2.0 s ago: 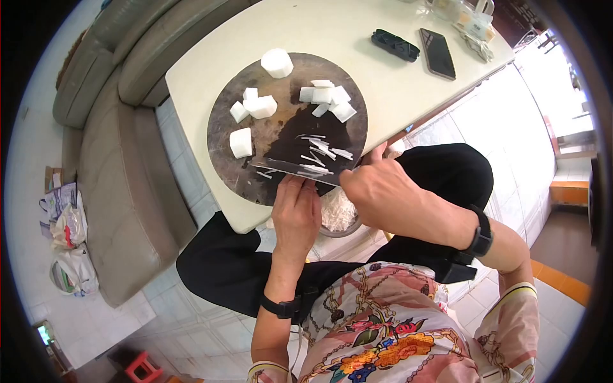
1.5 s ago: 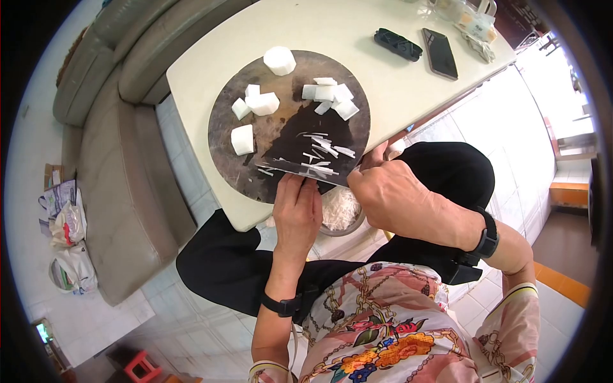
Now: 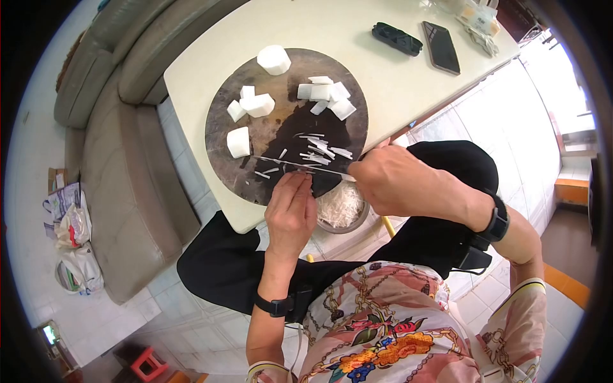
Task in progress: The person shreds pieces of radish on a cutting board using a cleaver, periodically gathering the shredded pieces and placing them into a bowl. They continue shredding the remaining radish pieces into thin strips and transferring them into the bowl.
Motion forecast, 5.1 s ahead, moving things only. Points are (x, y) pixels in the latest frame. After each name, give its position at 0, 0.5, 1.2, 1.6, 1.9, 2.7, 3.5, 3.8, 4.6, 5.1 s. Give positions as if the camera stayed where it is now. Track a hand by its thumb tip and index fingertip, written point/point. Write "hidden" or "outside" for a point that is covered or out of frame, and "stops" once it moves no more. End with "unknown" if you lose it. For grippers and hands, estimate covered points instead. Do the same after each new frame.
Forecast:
steel cleaver with black handle: (306, 167) (302, 130) (297, 143) (382, 140) (375, 155) (336, 147) (349, 205) (328, 146) (295, 208) (360, 220)
bunch of shredded radish: (319, 150) (319, 150) (319, 150) (319, 150) (319, 150) (312, 155) (317, 212) (315, 210) (303, 213) (321, 220)
left hand: (303, 192)/(308, 178) (284, 185)/(284, 172) (268, 169)/(280, 155) (245, 209)/(247, 198) (292, 216)/(298, 206) (318, 200)/(328, 196) (301, 208)/(312, 201) (302, 206)/(309, 198) (283, 213)/(291, 202) (305, 218)/(308, 211)
right hand: (377, 189)/(376, 184) (349, 164)/(358, 171) (329, 178)/(338, 191) (421, 182)/(431, 189) (416, 193)/(426, 197) (391, 180)/(395, 178) (392, 240)/(403, 243) (378, 179)/(381, 177) (359, 199)/(351, 197) (391, 244)/(397, 242)

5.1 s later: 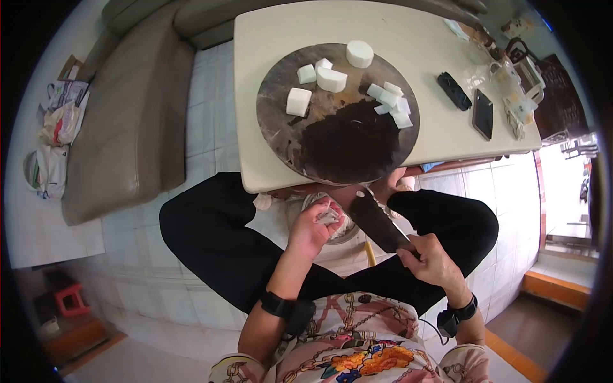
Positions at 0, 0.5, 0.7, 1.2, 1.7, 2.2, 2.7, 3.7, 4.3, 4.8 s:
steel cleaver with black handle: (378, 223) (377, 235) (373, 234) (369, 230) (368, 227) (363, 225) (353, 226) hidden (344, 226) (348, 224)
bunch of shredded radish: (329, 215) (344, 227) (344, 228) hidden hidden hidden hidden hidden hidden hidden
left hand: (321, 205)/(325, 199) (350, 216)/(349, 215) (352, 219)/(348, 217) (331, 217)/(331, 214) (327, 216)/(327, 204) (333, 213)/(330, 204) (314, 216)/(314, 219) (298, 204)/(298, 204) (293, 212)/(297, 215) (322, 212)/(319, 212)
right hand: (401, 254)/(406, 255) (386, 259)/(386, 264) (379, 258)/(381, 265) (375, 253)/(376, 260) (374, 251)/(375, 256) (369, 248)/(371, 254) (364, 247)/(366, 253) (360, 240)/(359, 240) (349, 232)/(351, 238) (356, 241)/(359, 249)

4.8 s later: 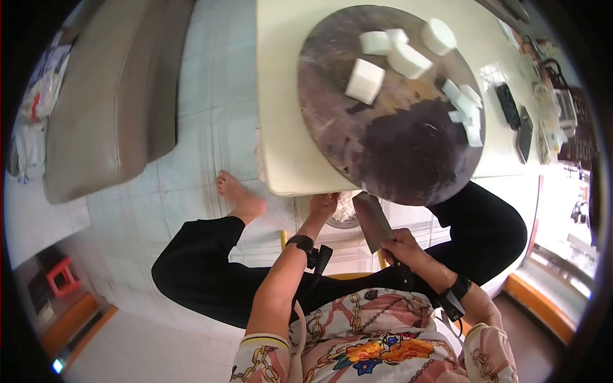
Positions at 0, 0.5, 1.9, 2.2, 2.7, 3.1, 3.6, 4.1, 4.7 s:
steel cleaver with black handle: (374, 222) (385, 224) (494, 256) (506, 241) (531, 227) (529, 223) stops
small thin radish slice: (457, 117) (457, 117) (457, 117) (458, 118) (442, 186) (419, 188) stops
square thin radish slice: (473, 136) (473, 136) (473, 136) (473, 136) (473, 136) (473, 136) (478, 137) (451, 159) (430, 177)
left hand: (336, 193)/(332, 192) (352, 198)/(349, 198) (460, 142)/(458, 120) (458, 129)/(455, 114) (443, 179)/(445, 174) (420, 184)/(426, 170) (479, 147)/(487, 132) (459, 147)/(458, 147) (437, 161)/(440, 154)
right hand: (381, 243)/(383, 252) (384, 244)/(386, 253) (490, 298)/(481, 300) (502, 284)/(492, 284) (524, 273)/(517, 264) stops

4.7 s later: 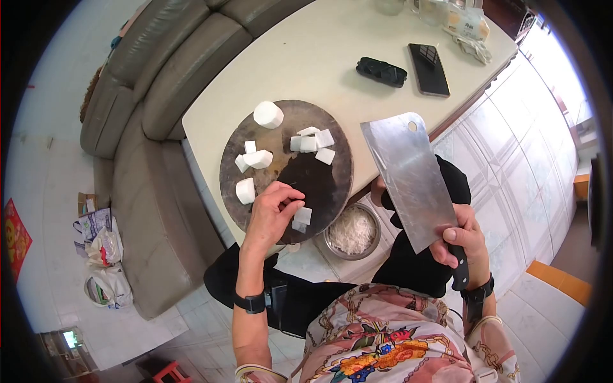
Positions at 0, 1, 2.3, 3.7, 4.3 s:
steel cleaver with black handle: (411, 182) (417, 181) (416, 181) (318, 192) (304, 185)
small stack of radish slices: (326, 156) (311, 171) (318, 187) hidden hidden
left hand: (300, 203)/(301, 197) (304, 166)/(303, 155) (317, 185)/(317, 180) (320, 205)/(318, 195) (316, 204)/(316, 196)
right hand: (448, 233)/(430, 228) (452, 234)/(435, 228) (449, 231)/(431, 225) (377, 235)/(367, 219) (355, 220)/(351, 213)

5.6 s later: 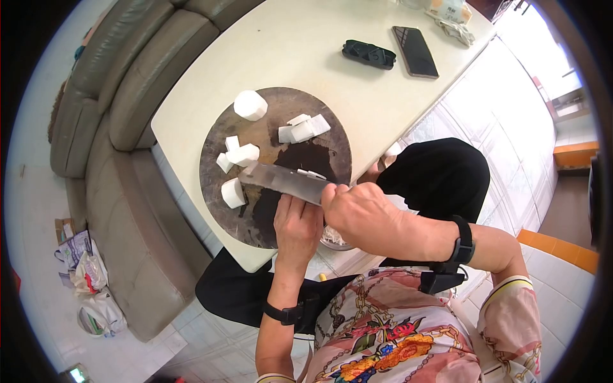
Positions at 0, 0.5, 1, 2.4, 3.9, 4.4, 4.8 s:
steel cleaver with black handle: (287, 182) (291, 186) (292, 188) (294, 189) (286, 182) (290, 188) (301, 187)
right hand: (352, 211)/(346, 203) (357, 216)/(351, 208) (359, 216)/(354, 209) (361, 217)/(355, 209) (351, 212)/(349, 204) (353, 212)/(350, 206) (365, 210)/(365, 204)

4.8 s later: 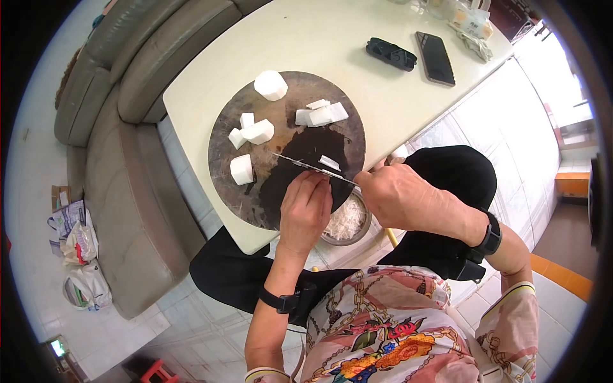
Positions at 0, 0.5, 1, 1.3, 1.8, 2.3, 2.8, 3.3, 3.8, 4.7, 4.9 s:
steel cleaver with black handle: (314, 169) (302, 150) (317, 180) (305, 177) (307, 181) (305, 174) (290, 168) (288, 165) (293, 178) (300, 186) (297, 184)
left hand: (325, 189)/(326, 180) (324, 189)/(323, 180) (321, 191)/(318, 184) (320, 193)/(318, 185) (318, 196)/(319, 184) (320, 194)/(318, 185) (321, 193)/(319, 187) (319, 196)/(317, 188) (319, 200)/(317, 190) stops
right hand: (376, 200)/(376, 193) (357, 185)/(360, 182) (377, 211)/(377, 205) (365, 207)/(361, 200) (367, 215)/(362, 207) (363, 209)/(360, 202) (350, 204)/(347, 197) (349, 202)/(347, 197) (356, 214)/(352, 206) (362, 218)/(358, 210) (359, 218)/(353, 211)

